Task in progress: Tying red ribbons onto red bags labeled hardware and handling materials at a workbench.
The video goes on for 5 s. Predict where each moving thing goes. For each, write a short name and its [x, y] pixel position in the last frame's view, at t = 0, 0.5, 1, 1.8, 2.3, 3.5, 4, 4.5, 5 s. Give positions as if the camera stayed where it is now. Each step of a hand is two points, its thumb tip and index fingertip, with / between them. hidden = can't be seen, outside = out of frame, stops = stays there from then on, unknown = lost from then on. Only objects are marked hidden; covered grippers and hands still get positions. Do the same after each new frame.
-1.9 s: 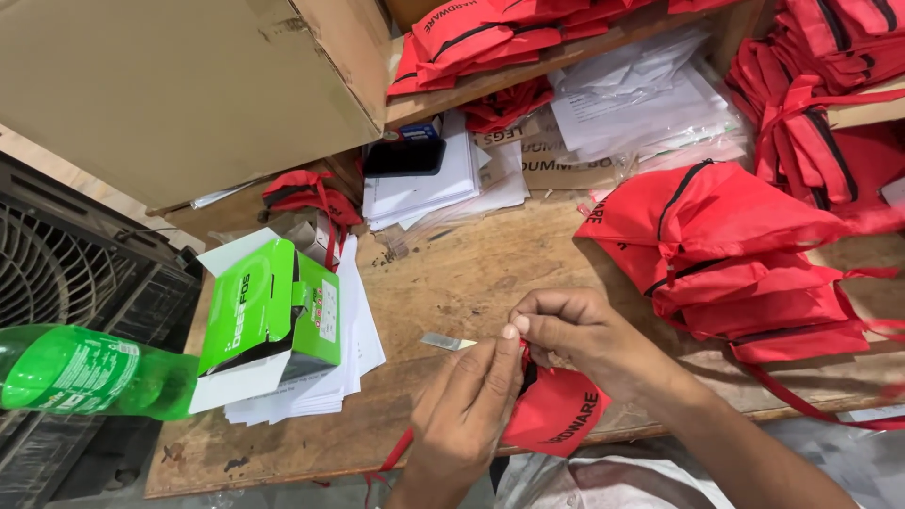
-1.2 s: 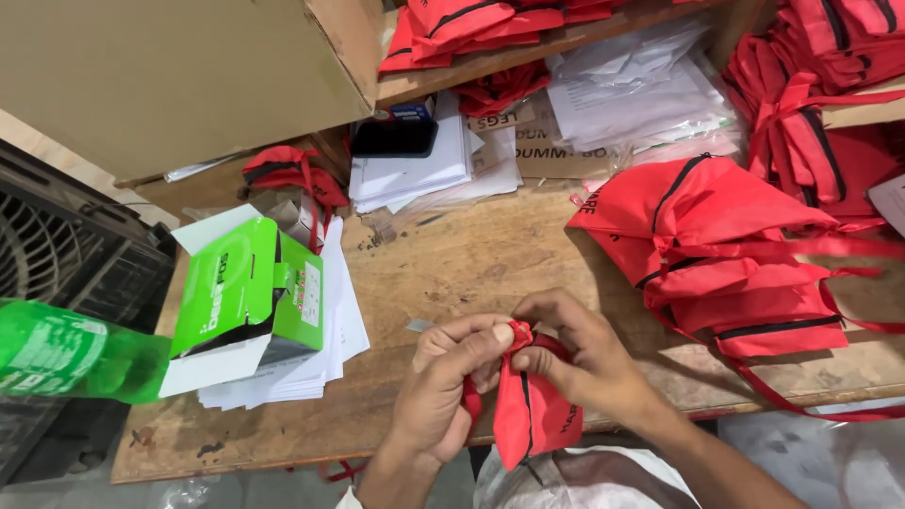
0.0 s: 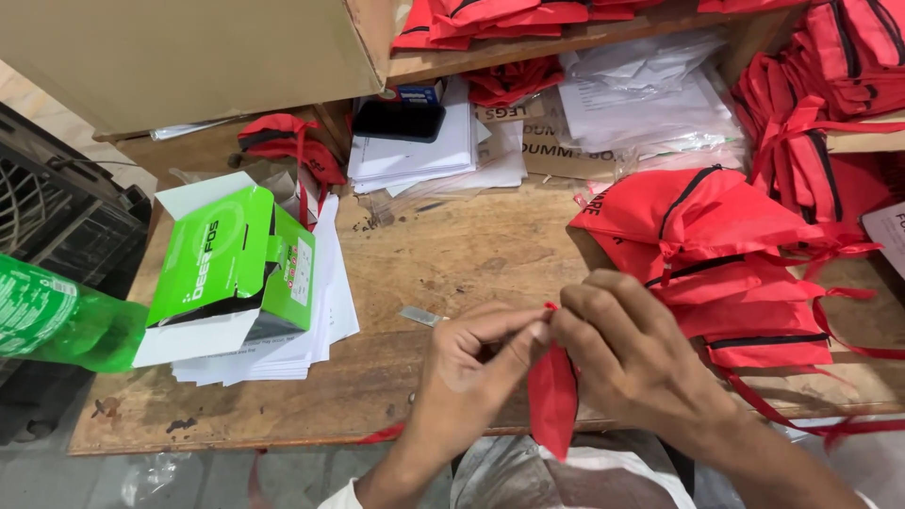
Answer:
red HARDWARE zip bag: [553, 393] [559, 397] [556, 383] [554, 392] [555, 411] [589, 405] [574, 404] [578, 416] [562, 324]
long red ribbon: [549, 308] [512, 365] [544, 313] [537, 318] [546, 334] [513, 393] [487, 391] [477, 357] [480, 312]
left hand: [545, 334]/[553, 324] [541, 341]/[540, 320] [533, 335]/[532, 300] [530, 323]/[529, 292] [542, 335]/[544, 314] [542, 330]/[553, 332] [518, 330]/[522, 337] [515, 340]/[519, 338] [453, 352]/[466, 350]
right hand: [559, 333]/[555, 308] [570, 315]/[557, 305] [568, 306]/[559, 291] [543, 311]/[545, 297] [549, 311]/[539, 315] [573, 332]/[575, 309] [588, 342]/[584, 337] [535, 359]/[535, 337] [552, 278]/[546, 262]

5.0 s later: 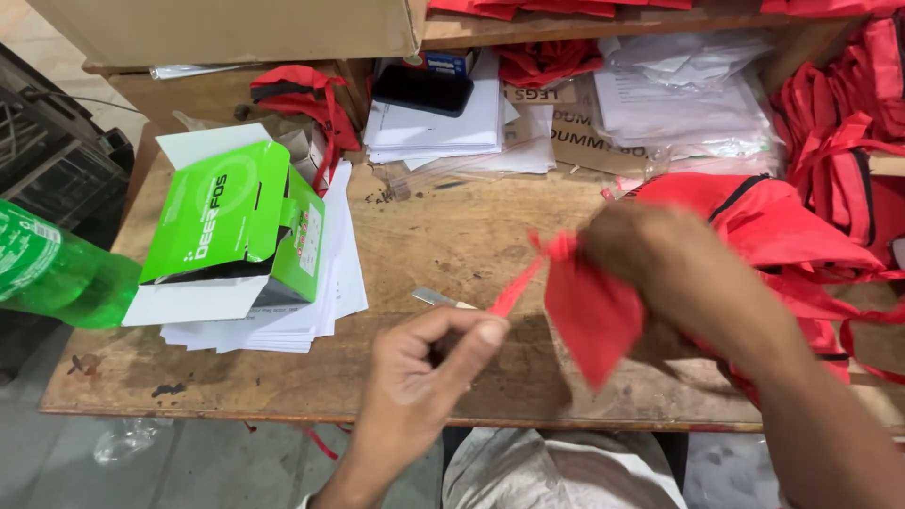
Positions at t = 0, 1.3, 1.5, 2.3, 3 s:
red HARDWARE zip bag: [591, 308] [547, 168] stops
small knife with cream handle: [450, 301] [603, 324] [586, 416] [556, 461] [588, 495]
long red ribbon: [515, 290] [517, 395] [527, 409] [556, 444] [561, 456]
left hand: [490, 330]/[500, 328] [504, 507]/[505, 482] [515, 504]/[522, 491] [530, 482]/[534, 447] [548, 459]/[575, 423]
right hand: [594, 259]/[587, 242] [608, 351]/[618, 329] [608, 429]/[607, 406] [593, 477]/[586, 489] [600, 487]/outside

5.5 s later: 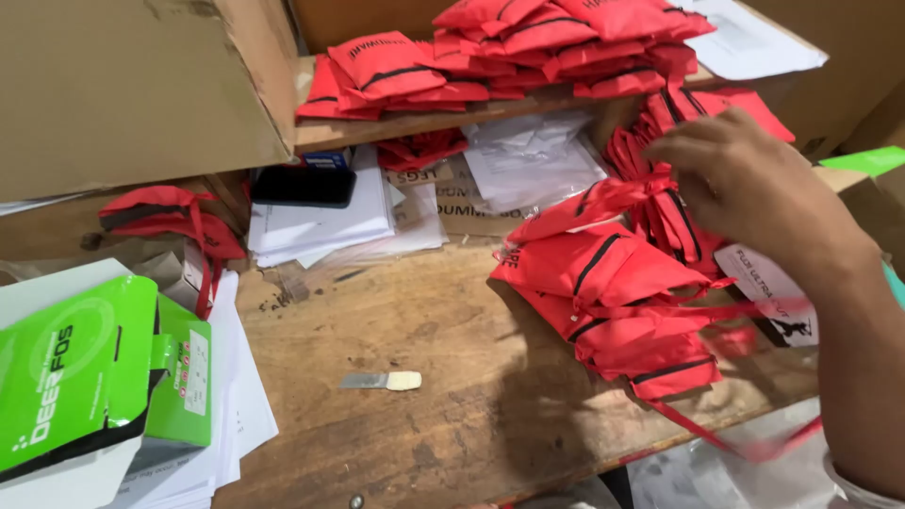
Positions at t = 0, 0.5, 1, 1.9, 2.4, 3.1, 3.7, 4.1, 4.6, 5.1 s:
red HARDWARE zip bag: [622, 17] [621, 11] [524, 165] [389, 379] [423, 381] [423, 381] [430, 384] stops
long red ribbon: hidden hidden outside outside [467, 482] [511, 453] [488, 472] [489, 473] [487, 473] [480, 479]
right hand: [683, 184]/[655, 153] [543, 12]/outside unknown

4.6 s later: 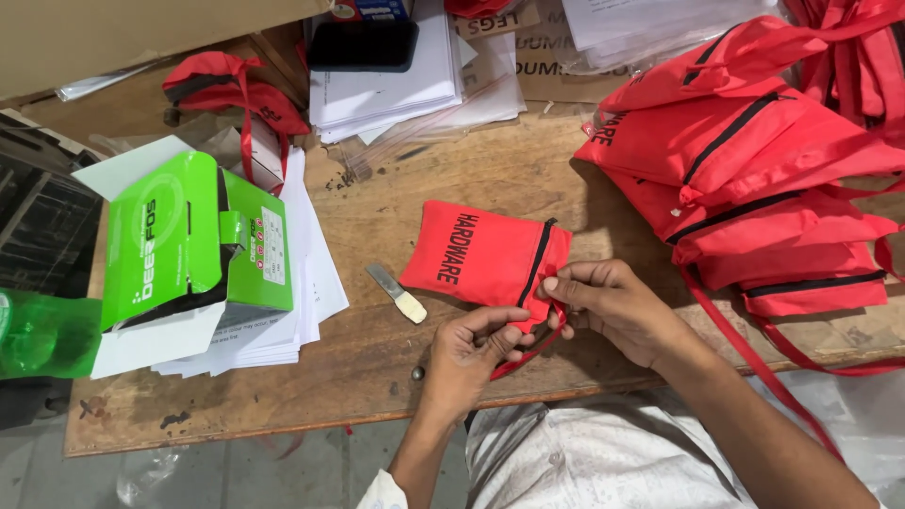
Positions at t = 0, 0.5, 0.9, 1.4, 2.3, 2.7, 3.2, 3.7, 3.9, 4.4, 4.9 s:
long red ribbon: [534, 351] [527, 355] [524, 356] [543, 363] [548, 404] [545, 405] [545, 405] [547, 400] [546, 397] [549, 392] [540, 381]
right hand: [556, 282]/[543, 294] [555, 283]/[543, 297] [556, 283]/[543, 297] [562, 300]/[551, 317] [553, 344]/[558, 333] [549, 341]/[557, 331] [545, 339]/[553, 331] [542, 340]/[549, 325] [538, 339]/[552, 321] [537, 329]/[549, 308] [554, 352]/[553, 318]

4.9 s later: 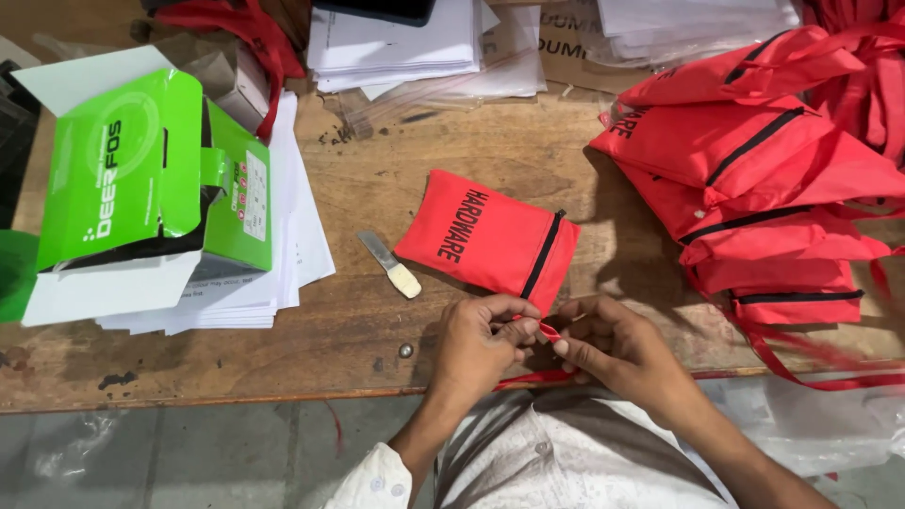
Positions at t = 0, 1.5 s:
right hand: [562, 347]/[562, 313] [536, 334]/[529, 305]

